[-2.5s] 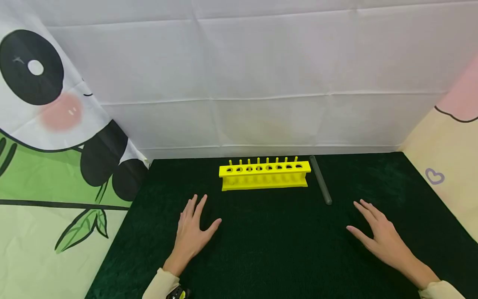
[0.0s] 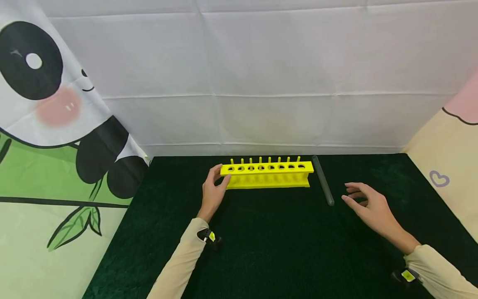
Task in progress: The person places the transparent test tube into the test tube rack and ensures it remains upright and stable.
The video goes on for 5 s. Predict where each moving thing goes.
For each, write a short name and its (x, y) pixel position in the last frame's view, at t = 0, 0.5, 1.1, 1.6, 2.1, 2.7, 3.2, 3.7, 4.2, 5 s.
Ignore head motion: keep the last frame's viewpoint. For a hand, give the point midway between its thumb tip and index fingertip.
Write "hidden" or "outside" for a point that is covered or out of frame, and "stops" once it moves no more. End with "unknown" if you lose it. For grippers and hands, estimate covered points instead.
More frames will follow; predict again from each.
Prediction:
right hand: (338, 191) (335, 187) (330, 182) (326, 178) (322, 176) (316, 174) (313, 173) (310, 175) (311, 175) (314, 178)

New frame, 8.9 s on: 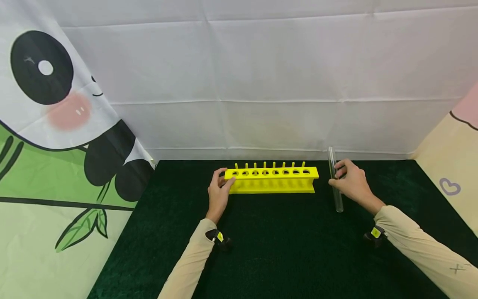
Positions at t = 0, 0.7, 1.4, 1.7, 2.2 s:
transparent test tube: (335, 179) (332, 176) (333, 170) (333, 168) (334, 165)
right hand: (326, 174) (325, 172) (326, 167) (325, 166) (326, 163)

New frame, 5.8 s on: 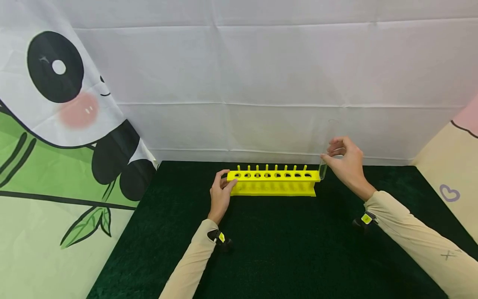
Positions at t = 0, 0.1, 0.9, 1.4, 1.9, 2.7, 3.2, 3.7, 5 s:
transparent test tube: (327, 150) (327, 150) (320, 151) (316, 150) (315, 154) (314, 161) (314, 164) (311, 166) (310, 172)
right hand: (319, 149) (318, 149) (311, 150) (307, 151) (304, 155) (306, 159) (305, 161) (303, 163) (302, 169)

